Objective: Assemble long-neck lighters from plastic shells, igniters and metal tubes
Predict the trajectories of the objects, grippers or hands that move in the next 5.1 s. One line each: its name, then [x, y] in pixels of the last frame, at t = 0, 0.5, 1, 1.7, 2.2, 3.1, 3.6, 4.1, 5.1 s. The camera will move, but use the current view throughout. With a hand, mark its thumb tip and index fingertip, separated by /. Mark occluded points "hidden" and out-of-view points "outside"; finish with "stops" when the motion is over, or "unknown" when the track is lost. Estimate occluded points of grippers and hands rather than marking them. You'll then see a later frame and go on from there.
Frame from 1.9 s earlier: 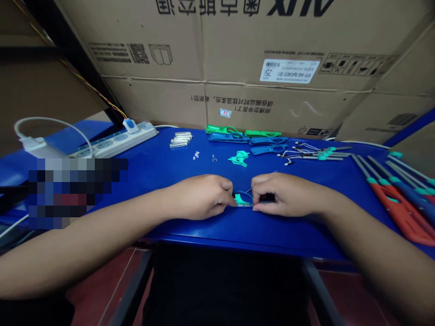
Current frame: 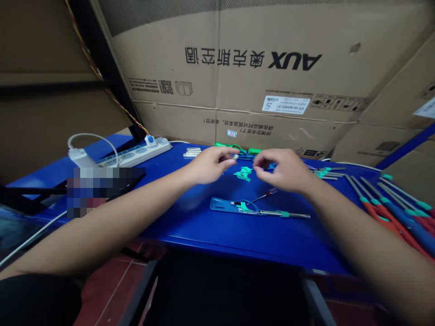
small white gas cartridge: [232, 158] [244, 179] [245, 182] [246, 178] [246, 180] [246, 179] [246, 179] [245, 185] [247, 187]
tiny pale valve lever: [256, 168] [250, 175] [249, 178] [251, 175] [250, 176] [250, 177] [251, 176] [249, 183] [250, 185]
left hand: [234, 161]/[238, 156] [247, 183]/[254, 184] [249, 184]/[251, 185] [245, 181]/[255, 176] [246, 181]/[255, 178] [248, 182]/[256, 178] [245, 180]/[252, 178] [237, 184]/[247, 186] [244, 188]/[250, 187]
right hand: [255, 170]/[254, 171] [253, 177]/[253, 178] [252, 177]/[248, 175] [256, 175]/[257, 175] [257, 173]/[251, 174] [255, 173]/[254, 176] [256, 176]/[255, 180] [254, 181]/[253, 188] [257, 181]/[254, 183]

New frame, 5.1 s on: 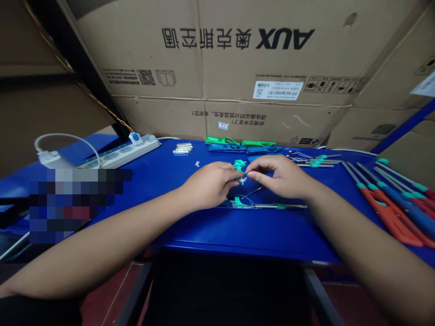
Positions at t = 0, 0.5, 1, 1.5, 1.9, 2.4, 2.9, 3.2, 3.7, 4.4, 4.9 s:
blue long-neck lighter body with metal tube: [242, 205] [242, 205] [235, 206] [230, 206] [233, 204] [237, 204] [237, 202] [236, 202] [234, 201] [231, 200] [231, 201]
small white gas cartridge: [240, 181] [226, 198] [224, 202] [221, 202] stops
tiny pale valve lever: [243, 178] [231, 197] [228, 201] [226, 200] stops
left hand: [237, 182]/[244, 181] [226, 202]/[230, 199] [225, 206]/[227, 203] [223, 205]/[222, 199] [224, 204]/[222, 199] [218, 210]/[221, 201] [217, 209]/[219, 201] stops
right hand: [250, 174]/[248, 176] [241, 197]/[235, 197] [236, 202]/[232, 204] [233, 202]/[230, 203] [239, 201]/[233, 201] [238, 208]/[233, 208] [234, 207]/[232, 205] [234, 205]/[232, 205] [233, 205]/[231, 205] [235, 202]/[235, 204] [235, 202]/[235, 204]

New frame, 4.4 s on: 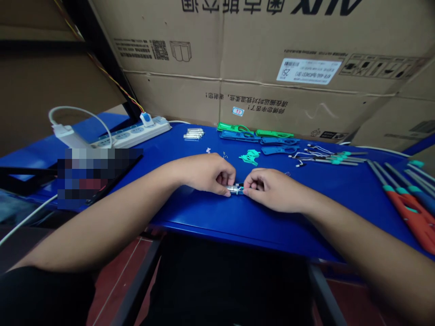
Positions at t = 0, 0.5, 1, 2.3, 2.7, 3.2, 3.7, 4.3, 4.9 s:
blue long-neck lighter body with metal tube: [243, 190] [243, 191] [243, 191] [243, 192] [242, 191] [243, 191] [242, 189] [253, 189] [254, 190]
left hand: [228, 196]/[230, 190] [228, 195]/[230, 191] [230, 195]/[231, 191] [230, 196]/[232, 191] [236, 184]/[232, 182] [234, 189]/[232, 184] [234, 188]/[233, 183] [238, 182]/[241, 179] [245, 196]/[248, 190]
right hand: [246, 192]/[246, 194] [246, 192]/[246, 194] [245, 190]/[246, 193] [245, 188]/[240, 189] [245, 186]/[243, 189] [245, 185]/[244, 187] [251, 190]/[245, 189] [266, 183]/[265, 186] [267, 195]/[258, 195]

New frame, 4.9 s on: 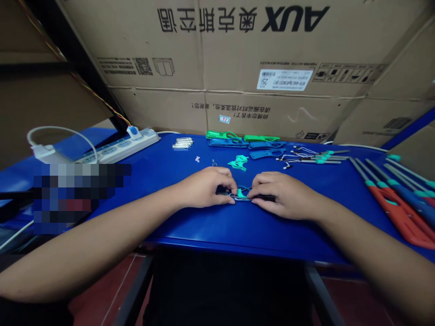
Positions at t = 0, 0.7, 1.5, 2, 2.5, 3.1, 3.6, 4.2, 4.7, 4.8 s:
left hand: [234, 203]/[237, 197] [227, 190]/[232, 189] [221, 195]/[220, 195] [221, 195]/[218, 194] [222, 195]/[234, 196] [222, 193]/[234, 200] [221, 192]/[235, 201] [223, 186]/[231, 187] [213, 155]/[213, 158] [211, 153]/[211, 157]
right hand: [256, 200]/[247, 201] [256, 198]/[247, 195] [240, 209]/[234, 202] [237, 212]/[232, 204] [260, 202]/[255, 204] [258, 204]/[252, 206] [265, 192]/[259, 192] [292, 164]/[289, 167] [275, 152]/[274, 151] [272, 156]/[273, 156]

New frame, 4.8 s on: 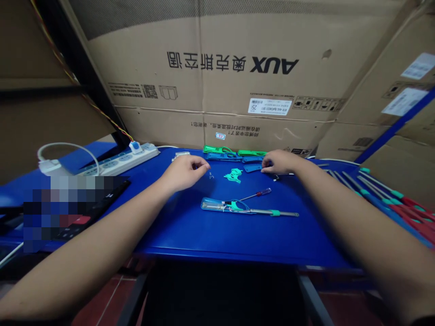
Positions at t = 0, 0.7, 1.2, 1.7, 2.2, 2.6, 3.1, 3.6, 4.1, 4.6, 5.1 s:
blue long-neck lighter body with metal tube: [239, 209] [239, 209] [235, 208] [235, 208] [235, 207] [235, 208] [238, 209] [234, 200] [236, 197] [234, 190] [220, 173]
blue plastic cover shell: [256, 167] [230, 184] [224, 203] [224, 205] [223, 205] [227, 207] [229, 208] [223, 202] [231, 196] [229, 189] [213, 186]
left hand: [209, 167]/[209, 171] [228, 192]/[230, 173] [217, 210]/[217, 201] [216, 215]/[221, 204] [206, 216]/[221, 203] [222, 208]/[224, 205] [223, 212]/[222, 207] [225, 200]/[218, 197] [232, 198]/[225, 195] [231, 195]/[223, 196] [223, 165]/[218, 173]
right hand: [263, 169]/[265, 169] [242, 178]/[240, 183] [230, 215]/[223, 199] [234, 214]/[226, 203] [233, 213]/[225, 203] [231, 215]/[225, 204] [250, 216]/[255, 212] [262, 203]/[257, 193] [244, 206]/[249, 201] [243, 195]/[247, 194] [242, 177]/[241, 178]

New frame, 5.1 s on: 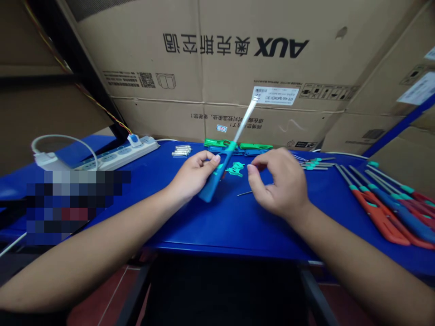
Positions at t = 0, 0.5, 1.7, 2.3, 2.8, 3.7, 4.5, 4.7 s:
blue long-neck lighter body with metal tube: [222, 167] [220, 168] [229, 159] [210, 196] [217, 195] stops
blue plastic cover shell: [213, 180] [228, 180] [239, 173] [221, 198] [228, 197] stops
left hand: [225, 158]/[219, 167] [222, 153]/[223, 162] [260, 270]/[240, 257] [209, 172]/[210, 170] [207, 171]/[205, 171] [200, 175]/[197, 174] [234, 182]/[227, 186] [236, 181]/[227, 185]
right hand: [244, 170]/[244, 172] [231, 188]/[239, 189] [235, 187]/[229, 167] [226, 208]/[216, 189] [246, 175]/[240, 162] [241, 184]/[235, 175] [236, 185]/[226, 182] [238, 184]/[227, 180]

